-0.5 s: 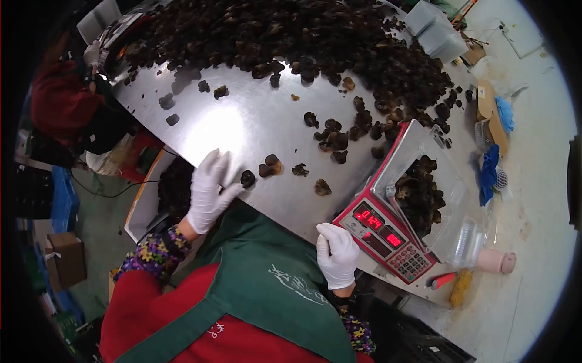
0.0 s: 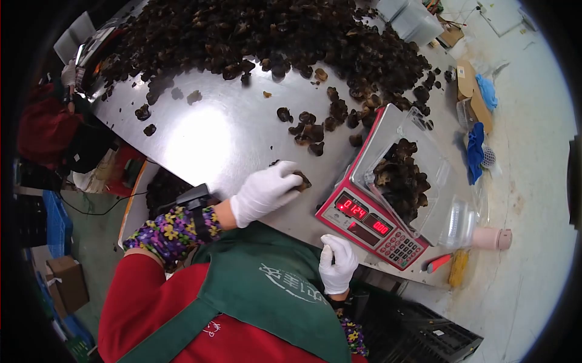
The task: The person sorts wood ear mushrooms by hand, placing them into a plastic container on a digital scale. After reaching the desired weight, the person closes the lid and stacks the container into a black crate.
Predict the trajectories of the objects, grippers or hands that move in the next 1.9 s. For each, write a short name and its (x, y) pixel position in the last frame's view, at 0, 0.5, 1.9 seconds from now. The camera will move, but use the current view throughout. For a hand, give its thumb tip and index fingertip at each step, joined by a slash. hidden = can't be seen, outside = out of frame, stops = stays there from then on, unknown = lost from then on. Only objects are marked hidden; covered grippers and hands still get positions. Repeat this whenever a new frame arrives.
handful of dark wood ear mushrooms: (298, 180) (310, 145) hidden
left hand: (295, 191)/(297, 180) (304, 153)/(306, 141) (435, 211)/(451, 190)
right hand: (324, 245)/(325, 237) (349, 257)/(348, 253) (392, 274)/(395, 269)

